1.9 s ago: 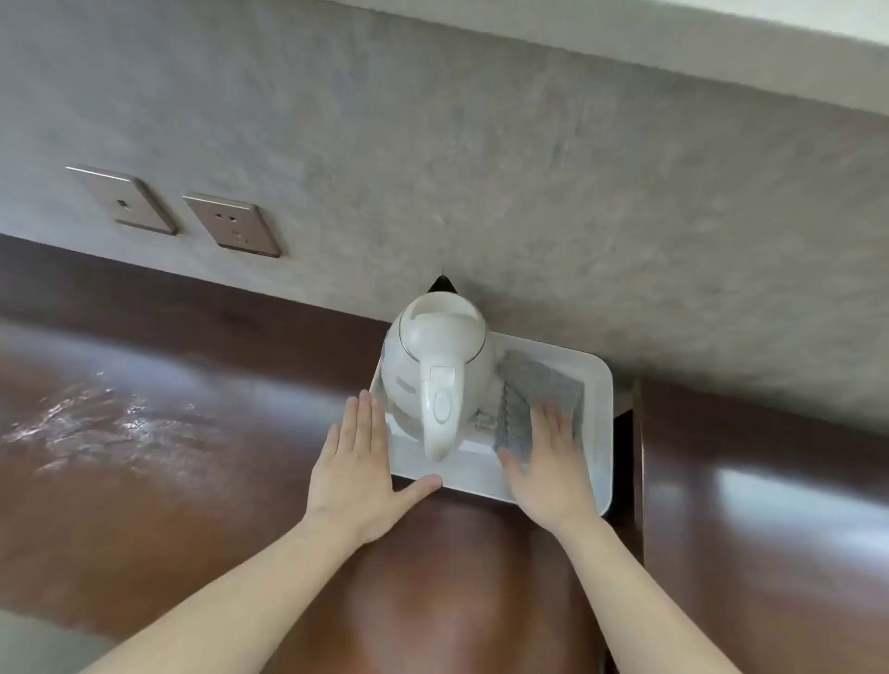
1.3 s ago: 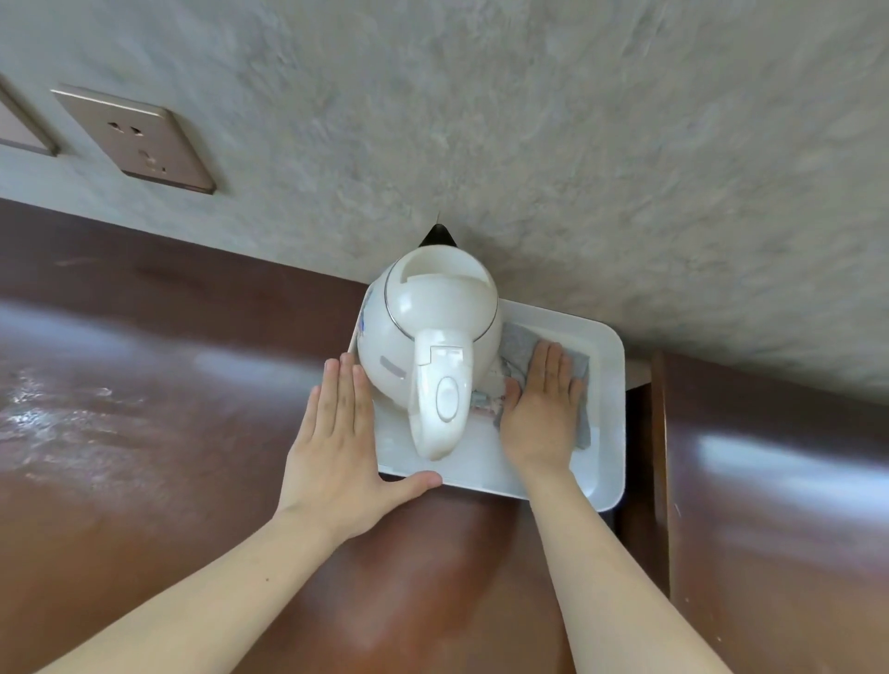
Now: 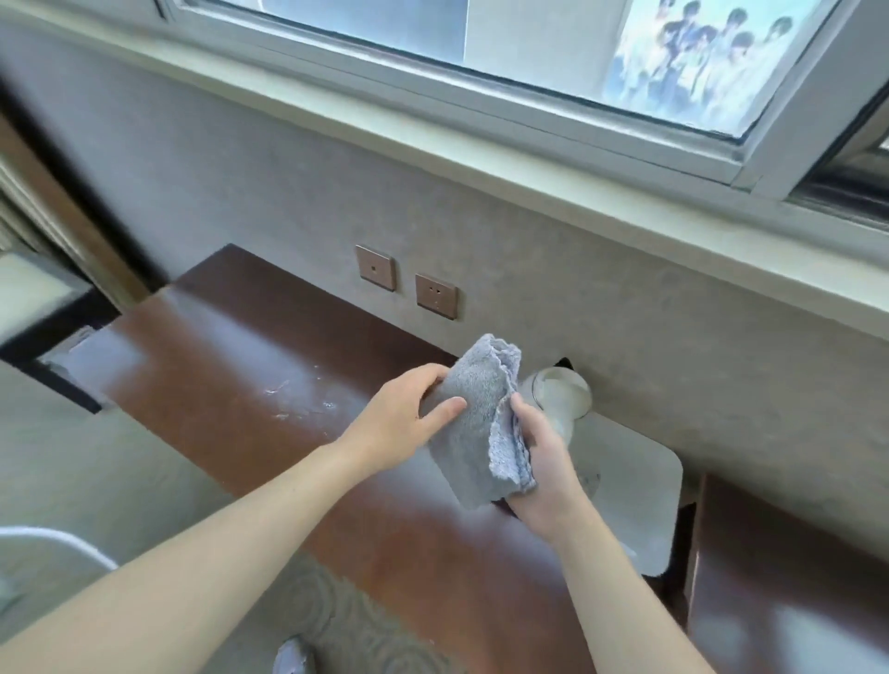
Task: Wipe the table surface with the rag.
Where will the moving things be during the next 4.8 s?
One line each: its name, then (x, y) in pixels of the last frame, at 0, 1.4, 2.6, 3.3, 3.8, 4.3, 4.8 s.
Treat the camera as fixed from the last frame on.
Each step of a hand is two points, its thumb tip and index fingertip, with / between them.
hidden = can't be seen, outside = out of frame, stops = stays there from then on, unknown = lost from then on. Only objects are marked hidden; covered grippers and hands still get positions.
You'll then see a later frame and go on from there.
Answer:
gray cloth rag: (482, 420) (399, 368) (293, 410) (329, 353) (304, 376) (368, 342) (320, 344)
left hand: (461, 400)/(463, 386) (243, 406)/(222, 371) (251, 408)/(240, 372) stops
right hand: (507, 393)/(470, 391) (412, 352)/(409, 359) (278, 405)/(313, 388) (308, 361)/(331, 342) (287, 377)/(328, 370) (367, 333)/(394, 330) (310, 338)/(330, 321)

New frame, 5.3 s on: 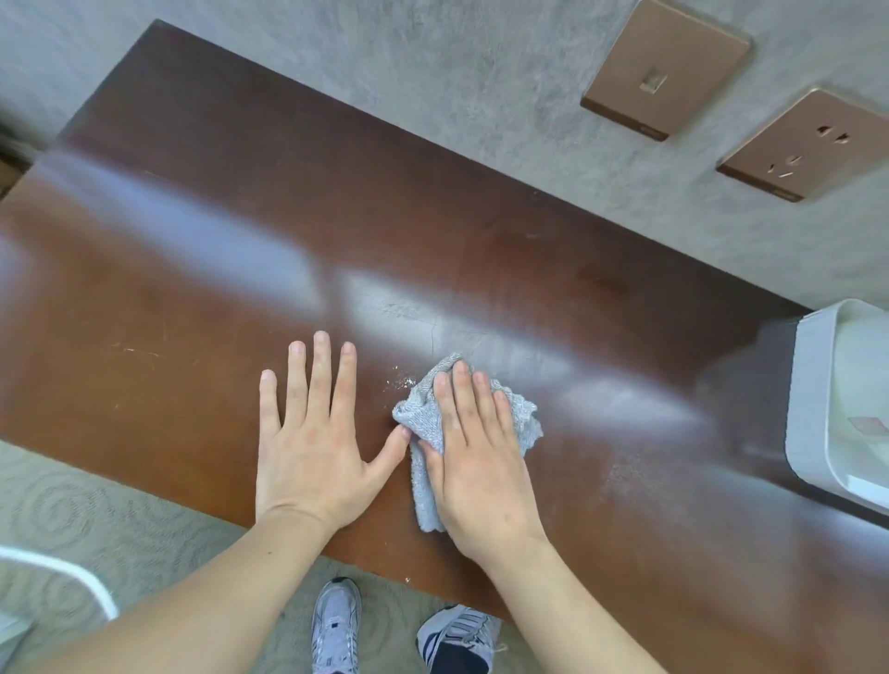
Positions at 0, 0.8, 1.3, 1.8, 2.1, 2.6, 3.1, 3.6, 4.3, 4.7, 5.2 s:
gray cloth rag: (463, 431) (506, 302) (521, 389) (552, 249) (497, 350) (465, 502) (443, 275) (436, 489) (414, 230) (410, 415) (423, 214)
left hand: (398, 424)/(341, 351) (399, 413)/(344, 343) (402, 420)/(342, 348) (406, 413)/(349, 342) (408, 425)/(345, 341) (356, 419)/(294, 332) (357, 413)/(293, 328) (355, 418)/(292, 333) stops
right hand: (428, 441)/(450, 378) (479, 301)/(504, 258) (489, 382)/(521, 336) (526, 237)/(559, 207) (470, 347)/(491, 298) (428, 491)/(467, 435) (412, 265)/(437, 224) (403, 486)/(437, 435) (389, 223)/(396, 186) (375, 432)/(383, 373) (392, 209)/(406, 165)

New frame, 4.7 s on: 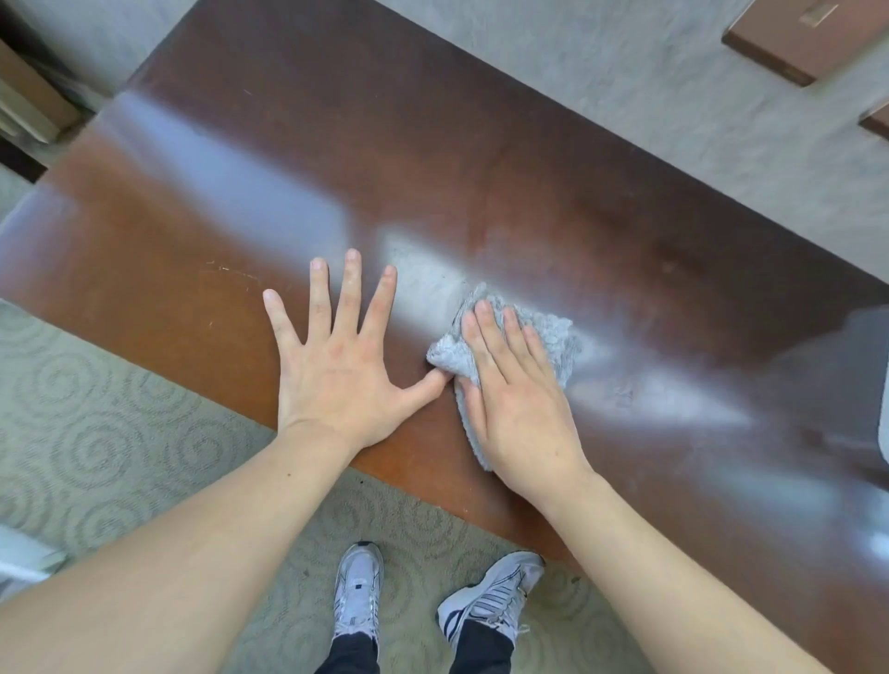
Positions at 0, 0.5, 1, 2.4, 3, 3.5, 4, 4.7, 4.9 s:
gray cloth rag: (504, 361) (519, 159) (497, 289) (510, 433) (522, 447) (680, 434) (733, 283) (718, 510) (759, 433)
left hand: (449, 360)/(384, 269) (448, 359)/(384, 272) (445, 357)/(382, 271) (444, 351)/(386, 262) (431, 357)/(378, 270) (619, 397)/(597, 295) (623, 370)/(599, 281) (624, 367)/(596, 281) (619, 368)/(591, 282)
right hand: (468, 375)/(475, 317) (491, 150)/(506, 105) (460, 306)/(476, 250) (460, 426)/(502, 371) (477, 441)/(520, 390) (640, 415)/(693, 379) (717, 260)/(752, 233) (684, 492)/(730, 459) (730, 411)/(776, 383)

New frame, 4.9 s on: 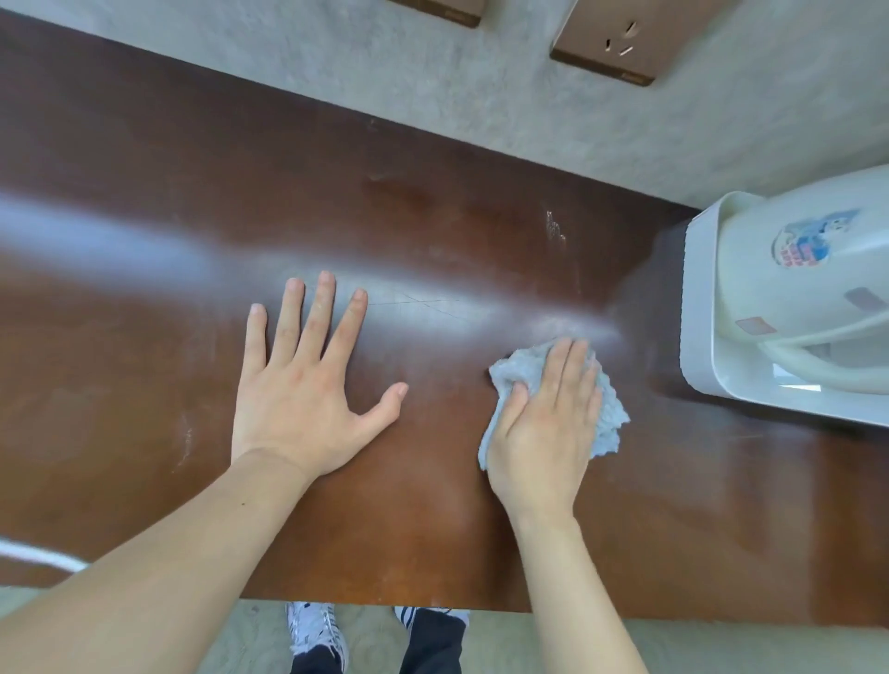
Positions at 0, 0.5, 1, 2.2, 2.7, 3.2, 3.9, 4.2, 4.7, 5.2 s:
gray cloth rag: (554, 403) (536, 228) (513, 358) (414, 210) (519, 421) (596, 311) (628, 310) (611, 339) (526, 449) (537, 322)
right hand: (524, 388)/(567, 346) (504, 216)/(539, 177) (477, 356)/(503, 304) (383, 216)/(393, 162) (484, 416)/(513, 365) (573, 300)/(611, 264) (624, 273)/(660, 247) (598, 309)/(644, 282) (491, 419)/(542, 381) (505, 296)/(566, 265)

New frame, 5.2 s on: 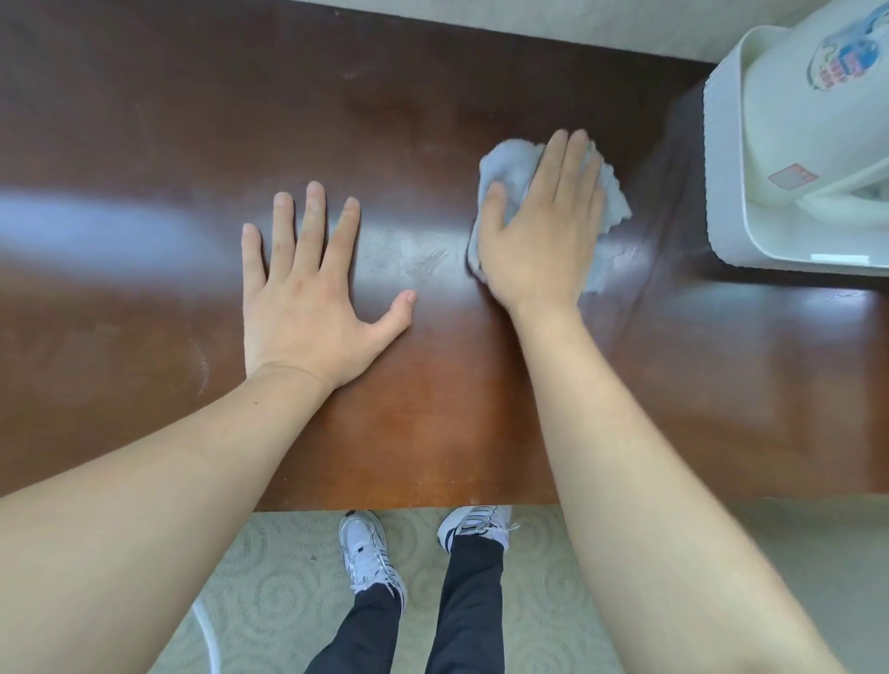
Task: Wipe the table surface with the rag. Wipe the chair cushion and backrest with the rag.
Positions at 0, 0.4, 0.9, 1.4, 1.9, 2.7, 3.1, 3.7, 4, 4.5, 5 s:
gray cloth rag: (546, 213) (489, 391) (504, 121) (522, 246) (529, 279) (523, 134) (502, 366) outside hidden hidden hidden
left hand: (406, 286)/(343, 197) (407, 291)/(345, 203) (405, 286)/(342, 198) (408, 288)/(342, 202) (407, 288)/(342, 199) (407, 287)/(342, 200) (400, 290)/(341, 201) outside unknown
right hand: (506, 187)/(570, 143) (444, 368)/(498, 314) (466, 94)/(516, 49) (482, 227)/(515, 177) (493, 259)/(541, 207) (484, 114)/(518, 62) (460, 358)/(476, 300) (238, 636)/(217, 588) unknown

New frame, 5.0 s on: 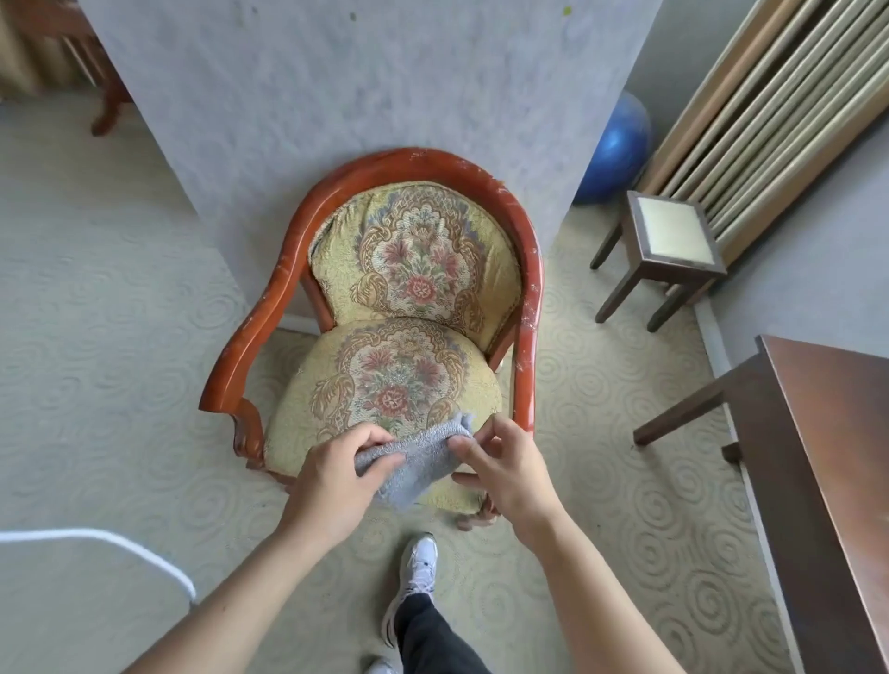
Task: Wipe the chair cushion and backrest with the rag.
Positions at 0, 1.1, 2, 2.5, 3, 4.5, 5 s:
gray cloth rag: (415, 459) (370, 378) (462, 374) (426, 378) (405, 390) (409, 374) (390, 408)
left hand: (401, 457)/(392, 451) (357, 394)/(356, 372) (373, 389)/(359, 365) (379, 395)/(353, 365) (378, 397)/(353, 364) (375, 405)/(349, 369) (365, 420)/(340, 381)
right hand: (451, 438)/(480, 453) (388, 377)/(392, 394) (459, 369)/(462, 369) (407, 375)/(424, 366) (399, 400)/(400, 385) (404, 376)/(413, 361) (382, 422)/(373, 403)

